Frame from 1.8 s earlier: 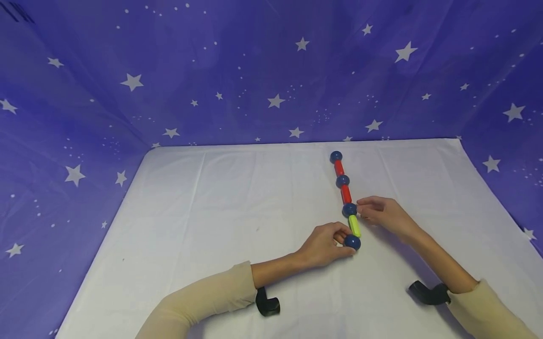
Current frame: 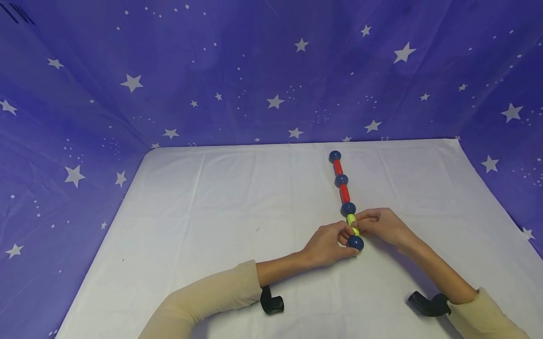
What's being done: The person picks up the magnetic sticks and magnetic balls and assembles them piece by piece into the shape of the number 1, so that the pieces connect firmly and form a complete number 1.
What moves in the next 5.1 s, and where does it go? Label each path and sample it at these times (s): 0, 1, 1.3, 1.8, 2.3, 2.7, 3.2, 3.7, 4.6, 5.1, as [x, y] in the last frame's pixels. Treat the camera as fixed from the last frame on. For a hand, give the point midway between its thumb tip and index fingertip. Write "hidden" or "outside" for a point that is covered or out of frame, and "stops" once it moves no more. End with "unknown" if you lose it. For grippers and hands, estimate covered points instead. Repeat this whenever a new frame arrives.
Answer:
magnetic stick and ball chain: [345, 196] [343, 194] [343, 194] [340, 194] [336, 193] [331, 193] [322, 191] [313, 190] [304, 190] [301, 189]
left hand: [355, 245] [355, 243] [354, 243] [353, 242] [349, 242] [342, 240] [333, 239] [322, 237] [311, 237] [307, 236]
right hand: [352, 224] [351, 220] [353, 219] [350, 219] [346, 218] [341, 218] [331, 216] [321, 214] [311, 214] [308, 214]

